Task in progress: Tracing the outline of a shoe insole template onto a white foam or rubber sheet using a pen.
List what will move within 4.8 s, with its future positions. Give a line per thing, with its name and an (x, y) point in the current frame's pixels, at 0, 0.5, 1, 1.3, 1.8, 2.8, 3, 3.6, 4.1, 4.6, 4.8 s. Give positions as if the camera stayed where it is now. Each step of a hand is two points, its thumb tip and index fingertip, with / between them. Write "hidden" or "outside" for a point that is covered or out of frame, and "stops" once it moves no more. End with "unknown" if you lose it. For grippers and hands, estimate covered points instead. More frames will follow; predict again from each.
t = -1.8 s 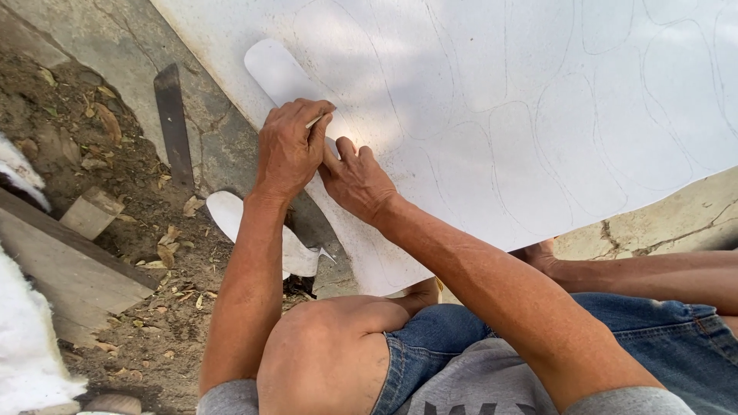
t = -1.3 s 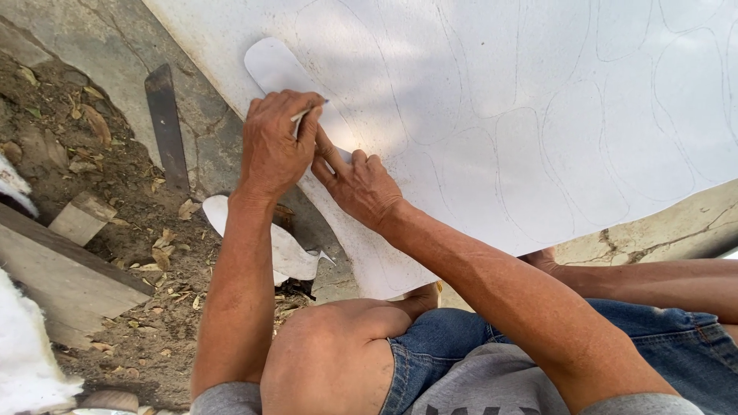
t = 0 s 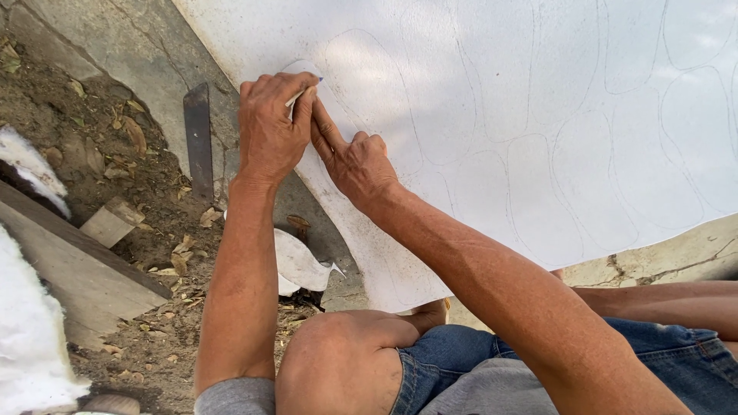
thin pen with blue tip: (299, 95) (286, 77) (268, 84) (266, 96) (293, 131) (335, 193) (344, 199) (371, 213) (368, 212) (346, 218) (333, 211)
left hand: (311, 88)/(318, 81) (298, 72)/(304, 65) (283, 76)/(285, 68) (277, 90)/(278, 79) (297, 121)/(297, 112) (340, 201)/(340, 189) (350, 212)/(351, 200) (369, 213)/(372, 205) (375, 202)/(376, 197) (354, 211)/(358, 203) (342, 207)/(341, 199)
right hand: (347, 148)/(307, 115) (362, 135)/(300, 103) (358, 136)/(302, 102) (357, 135)/(302, 101) (359, 133)/(304, 102) (360, 133)/(305, 102) (365, 133)/(305, 102) (365, 129)/(304, 102) (363, 129)/(304, 102) stops

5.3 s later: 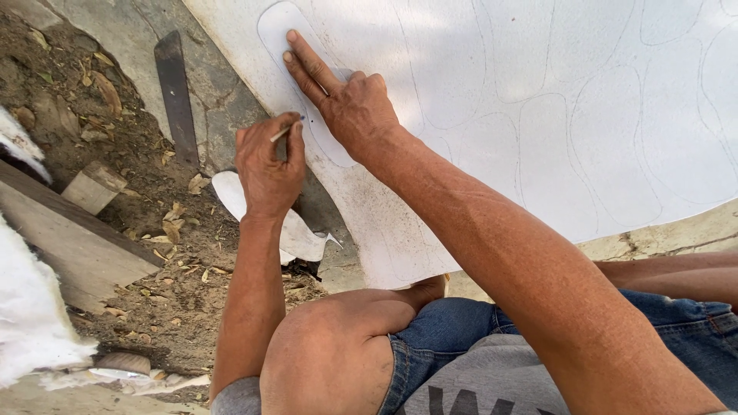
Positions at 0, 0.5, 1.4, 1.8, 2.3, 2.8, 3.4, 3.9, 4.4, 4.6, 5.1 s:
thin pen with blue tip: (285, 130) (231, 65) (343, 192) (358, 181) (367, 192) (244, 194) (364, 123) (358, 122) (324, 77) (284, 49) hidden
left hand: (300, 126)/(298, 118) (250, 49)/(245, 33) (356, 175)/(356, 161) (363, 157)/(363, 148) (364, 177)/(370, 164) (271, 169)/(275, 163) (374, 130)/(377, 126) (369, 124)/(371, 126) (332, 74)/(335, 73) (307, 38)/(300, 37) (286, 50)/(247, 6)
right hand: (358, 96)/(287, 54) (354, 101)/(287, 57) (338, 89)/(283, 60) (345, 87)/(289, 57) (340, 90)/(287, 58) (347, 117)/(310, 90) (339, 171)/(344, 165) (337, 168)/(340, 166) (353, 157)/(347, 147) (364, 153)/(356, 147) (353, 149)/(326, 119)

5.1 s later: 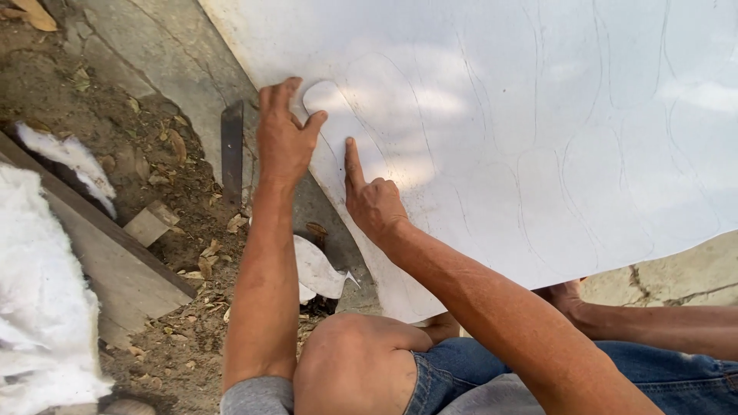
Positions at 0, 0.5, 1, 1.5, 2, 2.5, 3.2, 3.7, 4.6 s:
white insole template: (344, 145) (294, 111) outside (243, 6) outside (234, 6) (239, 7) (241, 7) (246, 0)
left hand: (324, 110)/(298, 80) (247, 97)/(235, 85) (267, 77)/(266, 60) (291, 94)/(273, 73) (294, 87)/(271, 70) (298, 92)/(272, 74) (295, 93)/(276, 72) (282, 99)/(275, 73) (284, 93)/(277, 68)
right hand: (373, 190)/(351, 165) (404, 176)/(404, 124) stops

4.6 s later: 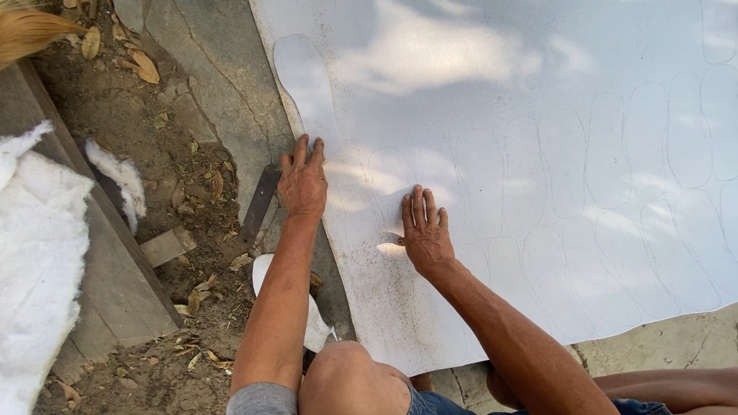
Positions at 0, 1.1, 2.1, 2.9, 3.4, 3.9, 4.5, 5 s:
right hand: (401, 244)/(406, 200) (402, 242)/(406, 199) (395, 220)/(403, 193) (348, 142)/(328, 111) (344, 144)/(325, 112) (343, 145)/(324, 113) (340, 146)/(324, 115) (325, 135)/(321, 108)

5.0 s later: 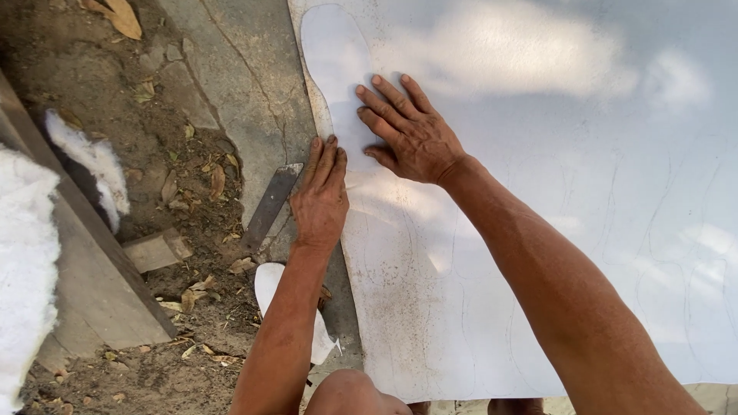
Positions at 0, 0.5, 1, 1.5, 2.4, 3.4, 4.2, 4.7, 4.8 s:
thin pen with blue tip: hidden hidden hidden hidden (278, 187) (297, 10) (346, 13) outside outside
left hand: (334, 168)/(343, 150) (328, 155)/(338, 137) (314, 185)/(340, 154) (335, 171)/(346, 140) (280, 149)/(321, 178) (307, 7)/outside (355, 12)/(354, 15) outside outside
right hand: (360, 148)/(360, 112) (359, 138)/(347, 94) (367, 126)/(355, 85) (362, 137)/(351, 98) (393, 143)/(362, 112) (369, 112)/(333, 72) (359, 126)/(337, 107) (365, 109)/(320, 62) (363, 107)/(324, 65)

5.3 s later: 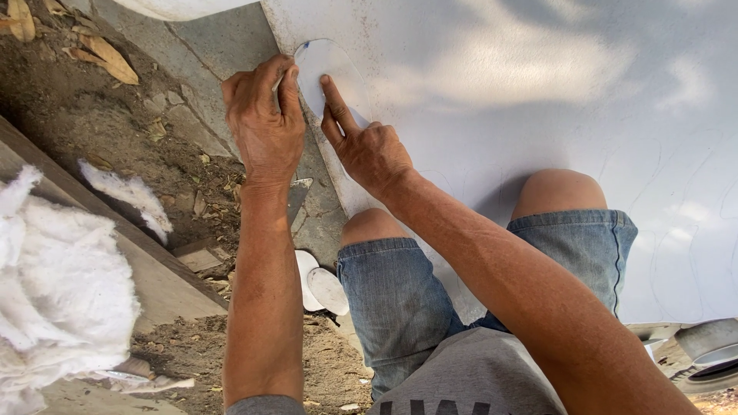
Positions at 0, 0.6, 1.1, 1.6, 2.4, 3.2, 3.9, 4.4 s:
thin pen with blue tip: (288, 66) (293, 126) (335, 165) (355, 200) (385, 200) (385, 205) (302, 157) (377, 151)
left hand: (295, 72)/(292, 62) (302, 125)/(297, 114) (340, 174)/(339, 165) (355, 201)/(358, 195) (384, 201)/(388, 198) (385, 189)/(387, 182) (309, 167)/(302, 157) (388, 155)/(385, 150)
right hand: (361, 132)/(328, 105) (365, 129)/(328, 101) (367, 125)/(331, 102) (369, 119)/(334, 103) (364, 118)/(328, 102) (361, 115)/(331, 102) (368, 167)/(341, 136) (351, 191)/(360, 186)

